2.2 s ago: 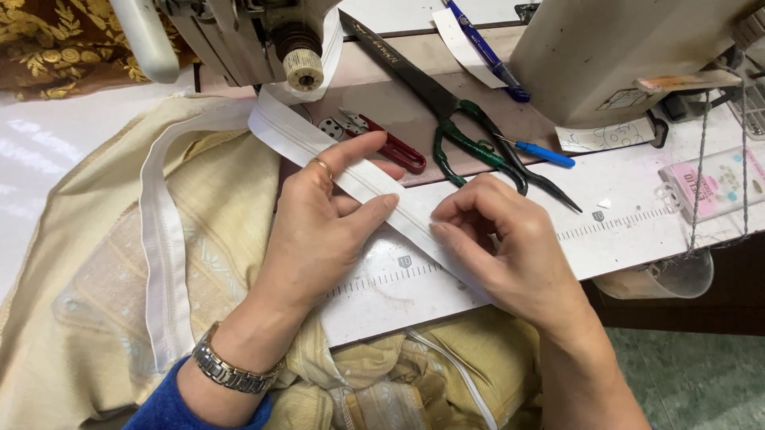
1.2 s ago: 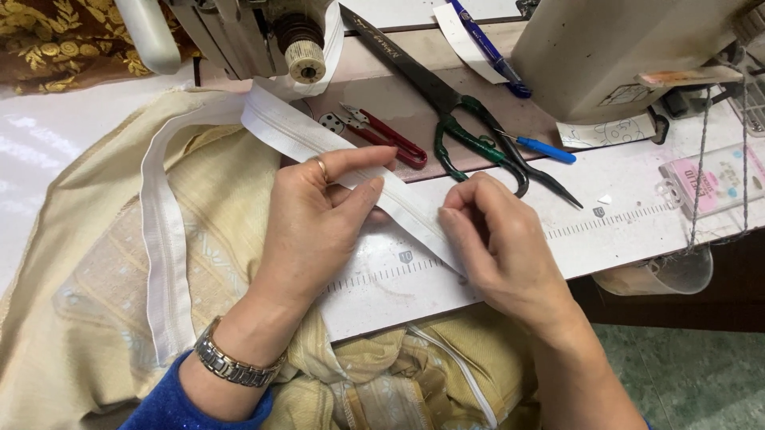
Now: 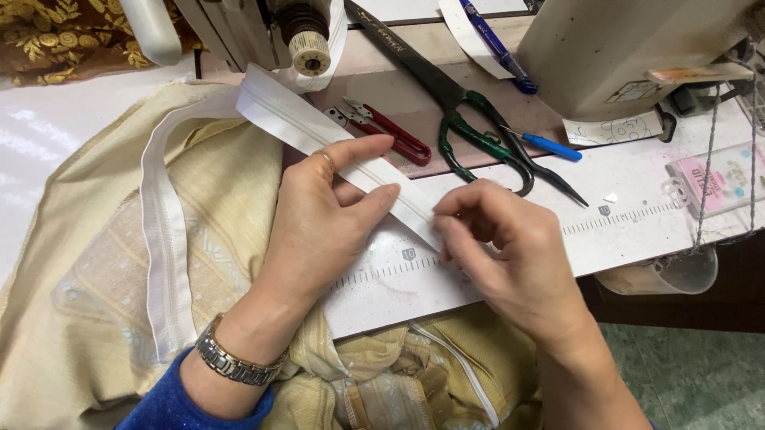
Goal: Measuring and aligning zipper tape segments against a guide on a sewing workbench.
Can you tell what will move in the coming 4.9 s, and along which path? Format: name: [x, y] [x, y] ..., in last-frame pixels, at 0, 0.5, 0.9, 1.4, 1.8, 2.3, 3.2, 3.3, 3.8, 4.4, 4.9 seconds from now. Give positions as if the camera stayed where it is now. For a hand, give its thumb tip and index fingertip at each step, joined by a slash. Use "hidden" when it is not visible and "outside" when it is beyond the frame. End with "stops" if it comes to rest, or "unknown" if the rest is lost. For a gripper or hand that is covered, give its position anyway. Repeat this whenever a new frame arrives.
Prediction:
left hand: [395, 190]/[395, 142] [399, 196]/[397, 143] [393, 191]/[380, 134] [395, 193]/[378, 132] [386, 190]/[369, 123] [391, 191]/[369, 122] [400, 190]/[398, 157] [400, 193]/[399, 159] [391, 183]/[386, 148] [391, 192]/[385, 145] [396, 194]/[388, 141]
right hand: [436, 222]/[438, 221] [418, 211]/[425, 217] [455, 219]/[456, 217] [421, 213]/[429, 217] [433, 221]/[444, 225] [421, 210]/[426, 214] [428, 211]/[426, 219] [425, 214]/[421, 217] [454, 216]/[459, 219] [443, 208]/[445, 215] [431, 212]/[432, 212]

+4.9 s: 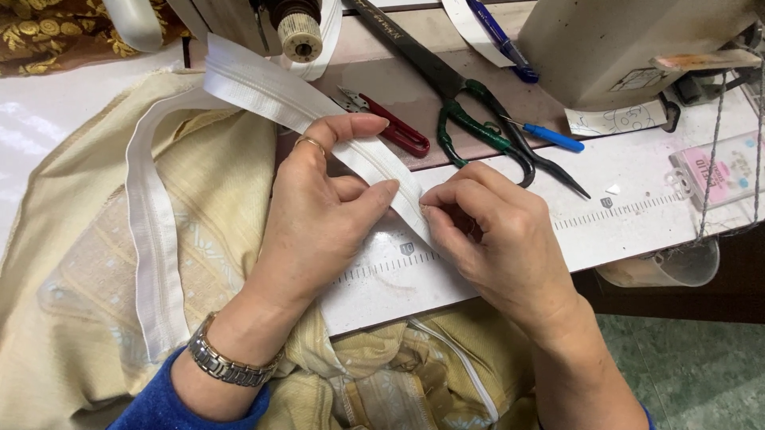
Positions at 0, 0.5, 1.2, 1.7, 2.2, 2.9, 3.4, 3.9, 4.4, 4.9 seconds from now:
long white zipper tape: [265, 92] [261, 92] [261, 92] [260, 91] [261, 87] [260, 113] [254, 118] stops
left hand: [393, 187]/[384, 132] [387, 183]/[371, 127] [391, 188]/[362, 119] [392, 187]/[362, 119] [384, 192]/[362, 127] [413, 206]/[405, 201] [408, 200]/[403, 196] [411, 205]/[403, 195] stops
right hand: [429, 206]/[430, 205] [451, 216]/[456, 225] [435, 213]/[439, 219] [433, 222]/[438, 224] [457, 234]/[463, 240] [444, 227]/[442, 228] [427, 220]/[429, 217] [437, 234]/[444, 231] [452, 226]/[440, 225] [458, 233]/[458, 229]

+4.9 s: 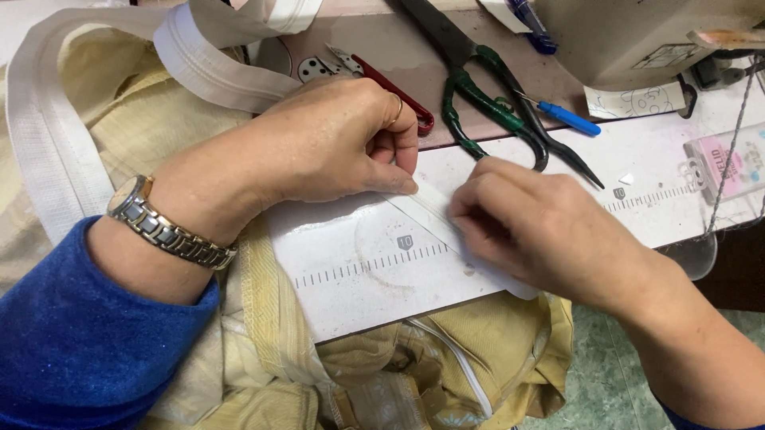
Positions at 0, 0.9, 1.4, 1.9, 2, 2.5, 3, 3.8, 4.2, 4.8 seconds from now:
right hand: [461, 222]/[462, 219] [461, 238]/[464, 225] [474, 211]/[480, 209] [468, 217]/[473, 220] [489, 208]/[495, 208] [458, 212]/[459, 209] [458, 224]/[458, 221] [475, 218]/[472, 226] [489, 216]/[495, 220] [483, 229]/[480, 228]

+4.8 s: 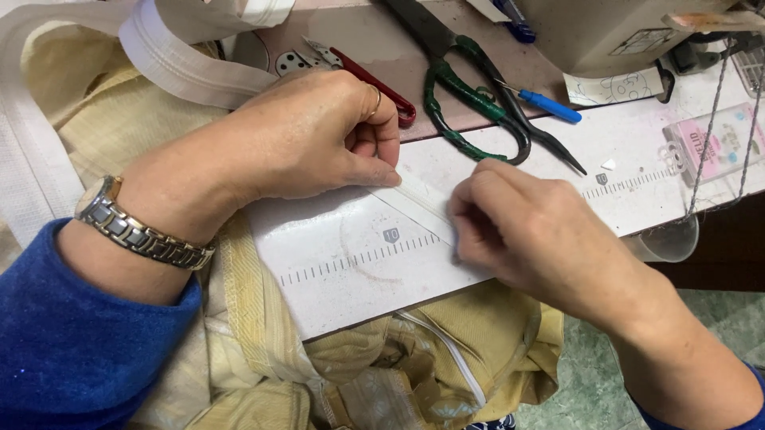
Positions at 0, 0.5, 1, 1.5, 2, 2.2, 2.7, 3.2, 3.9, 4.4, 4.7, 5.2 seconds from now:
long white zipper tape: [191, 75] [193, 76] [193, 75] [198, 76] [200, 76] [199, 74] [205, 80] [200, 76] [197, 75] [175, 79] [138, 72] [189, 90]
left hand: [393, 184]/[381, 172] [394, 185]/[382, 174] [391, 184]/[380, 174] [394, 184]/[384, 170] [394, 184]/[382, 172] [394, 184]/[382, 175] [392, 183]/[379, 178] [393, 182]/[384, 167] [396, 184]/[394, 158] [367, 178]/[367, 177] [327, 139]/[361, 121] [425, 207]/[418, 200]
right hand: [467, 218]/[464, 217] [449, 209]/[449, 203] [438, 193]/[436, 188] [473, 237]/[482, 234] [475, 225]/[468, 230] [508, 230]/[512, 232] [577, 234]/[574, 235] [604, 205]/[610, 197] [500, 218]/[498, 212] [555, 219]/[551, 218] [513, 226]/[487, 227] [445, 234]/[456, 229]

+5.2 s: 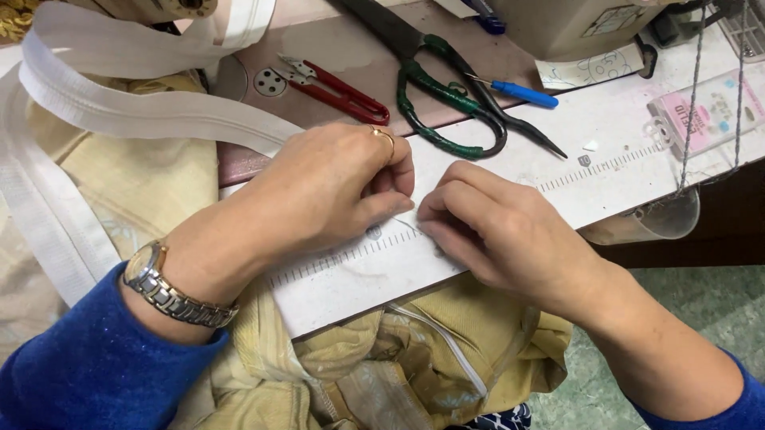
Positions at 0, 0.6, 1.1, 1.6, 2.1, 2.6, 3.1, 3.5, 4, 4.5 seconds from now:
left hand: [405, 204]/[398, 198] [401, 200]/[396, 198] [397, 201]/[396, 199] [400, 202]/[394, 198] [387, 193]/[391, 197] [399, 200]/[396, 182] [392, 195]/[394, 194] [396, 195]/[375, 180] [396, 204]/[382, 174] [393, 201]/[378, 174]
right hand: [423, 228]/[433, 223] [442, 230]/[454, 227] [436, 215]/[446, 212] [468, 208]/[475, 207] [446, 204]/[450, 208] [456, 209]/[456, 209] [483, 206]/[474, 211] [506, 208]/[503, 209] [455, 219]/[464, 220] [504, 233]/[511, 235]

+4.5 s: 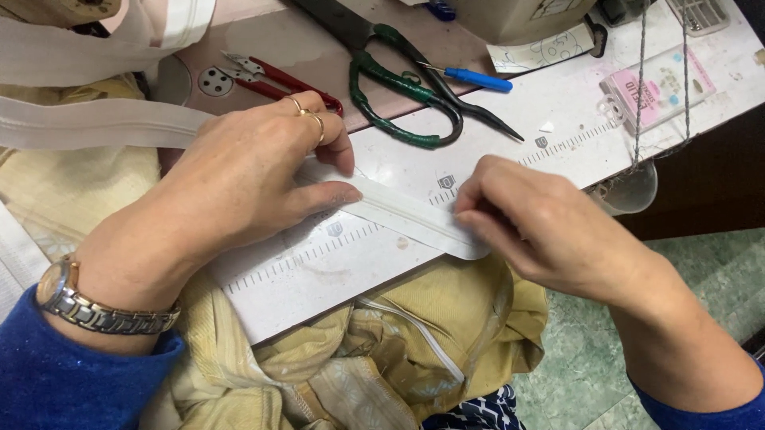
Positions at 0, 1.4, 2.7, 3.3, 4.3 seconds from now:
left hand: [353, 198]/[335, 171] [324, 163]/[312, 146] stops
right hand: [463, 222]/[471, 222] [485, 200]/[488, 202] [453, 211]/[465, 212] [433, 224]/[436, 216] [431, 214]/[442, 213]

